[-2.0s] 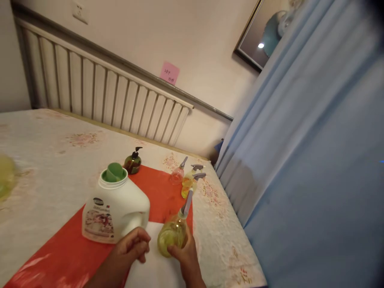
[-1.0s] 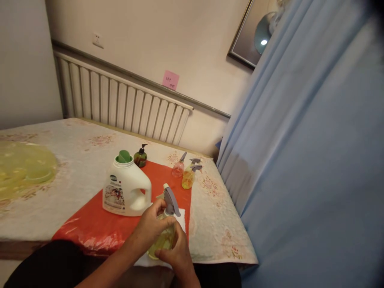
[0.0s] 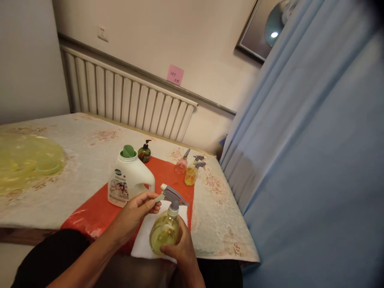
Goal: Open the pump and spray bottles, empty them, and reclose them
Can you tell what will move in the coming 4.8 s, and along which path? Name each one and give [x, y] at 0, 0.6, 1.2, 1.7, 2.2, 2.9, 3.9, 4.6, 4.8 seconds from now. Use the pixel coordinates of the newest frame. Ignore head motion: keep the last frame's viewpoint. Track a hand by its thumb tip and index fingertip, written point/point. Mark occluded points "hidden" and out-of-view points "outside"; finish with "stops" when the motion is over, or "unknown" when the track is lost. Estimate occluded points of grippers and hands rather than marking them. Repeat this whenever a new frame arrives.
yellow translucent spray bottle: [164, 232] [161, 239] [154, 247] [155, 244] [156, 242] [156, 241] [164, 229] [168, 172] [164, 163]
grey and white trigger spray head with tube: [172, 196] [172, 204] [165, 210] [155, 211] [153, 208] [138, 179] [95, 196] [152, 202] [154, 203]
left hand: [157, 199]/[159, 199] [158, 205]/[164, 203] [169, 220]/[172, 198] [166, 222]/[169, 193] [164, 215]/[167, 190] [151, 184]/[148, 179] [115, 199]/[113, 192] [160, 208]/[163, 205] [160, 206]/[164, 207]
right hand: [159, 249]/[169, 214] [157, 257]/[164, 216] [146, 271]/[156, 224] [148, 268]/[157, 223] [151, 266]/[158, 222] [150, 264]/[161, 222] [160, 244]/[170, 212] [165, 182]/[170, 161] [163, 173]/[165, 152]

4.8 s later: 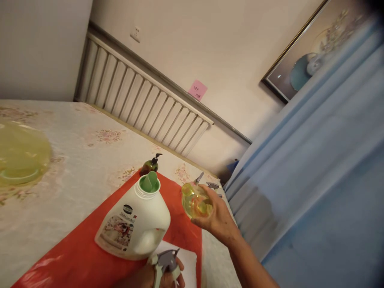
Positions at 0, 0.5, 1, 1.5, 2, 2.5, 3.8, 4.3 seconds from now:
yellow translucent spray bottle: [196, 202] [185, 187] [180, 183] [177, 180] [179, 180] [180, 179] [177, 174] [173, 173]
grey and white trigger spray head with tube: [167, 259] [160, 254] [158, 251] stops
left hand: [179, 268]/[181, 266] [171, 262]/[172, 269] [169, 259]/[170, 265] stops
right hand: [193, 218]/[198, 185] [184, 203]/[186, 172] [184, 196]/[180, 167] [182, 191]/[176, 165] [187, 191]/[178, 165] [189, 189]/[179, 163] [194, 181]/[178, 158] [192, 179]/[173, 158]

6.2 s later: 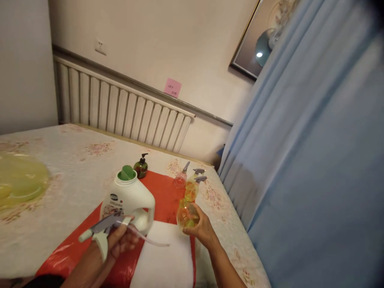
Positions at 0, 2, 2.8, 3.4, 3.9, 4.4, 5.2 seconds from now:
yellow translucent spray bottle: [187, 217] [156, 275] [160, 274] [166, 278] [166, 287] outside [160, 270]
grey and white trigger spray head with tube: [107, 225] [133, 252] [141, 236] [153, 237] [154, 233] [157, 230] [141, 219]
left hand: [130, 223]/[130, 217] [148, 262]/[155, 240] [152, 246]/[158, 225] [166, 254]/[170, 241] [161, 256]/[167, 246] [161, 248]/[171, 248] [150, 231]/[155, 225]
right hand: [184, 231]/[188, 203] outside/[159, 244] outside/[158, 250] outside/[164, 246] outside/[162, 251] outside/[155, 275] outside/[170, 249]

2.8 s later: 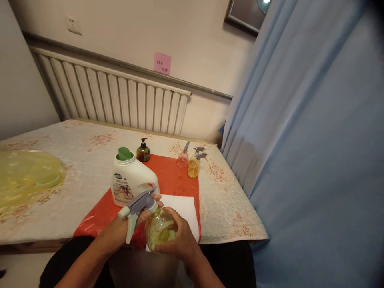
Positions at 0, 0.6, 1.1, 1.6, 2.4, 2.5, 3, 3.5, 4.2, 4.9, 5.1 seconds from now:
yellow translucent spray bottle: [161, 229] [166, 231] [165, 236] [163, 245] [161, 226] [160, 228] [161, 223] [162, 227] [161, 231] [158, 230] [160, 227]
grey and white trigger spray head with tube: [142, 203] [151, 203] [153, 200] [153, 197] [139, 191] [137, 191] [131, 196] [133, 195] [135, 202] [130, 199] [129, 200]
left hand: [152, 210]/[157, 195] [163, 214]/[168, 206] [160, 216]/[166, 209] [157, 210]/[168, 210] [148, 198]/[154, 194] [148, 199]/[154, 195] [144, 200]/[150, 196] [142, 201]/[150, 199] [146, 207]/[152, 203] [142, 207]/[148, 203] unknown
right hand: [153, 252]/[159, 213] [158, 253]/[164, 209] [165, 262]/[162, 213] [175, 239]/[157, 229] [158, 249]/[171, 212] [171, 231]/[164, 214] [162, 227]/[173, 210] [161, 245]/[170, 216] [182, 217]/[160, 225] [177, 219]/[146, 238] [172, 223]/[170, 215]

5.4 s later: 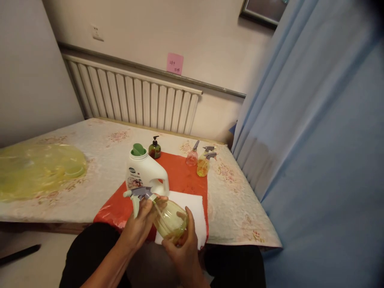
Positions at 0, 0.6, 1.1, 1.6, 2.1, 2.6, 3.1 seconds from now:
yellow translucent spray bottle: [171, 221] [169, 221] [167, 225] [167, 222] [166, 228] [167, 225] [169, 227]
grey and white trigger spray head with tube: [141, 193] [145, 192] [145, 192] [144, 191] [147, 193] [149, 191] [153, 190]
right hand: [164, 238]/[184, 210] [173, 223]/[179, 212] [179, 224]/[164, 226] [164, 237]/[176, 214] [180, 227]/[167, 228] [181, 227]/[169, 227] [187, 223]/[168, 228]

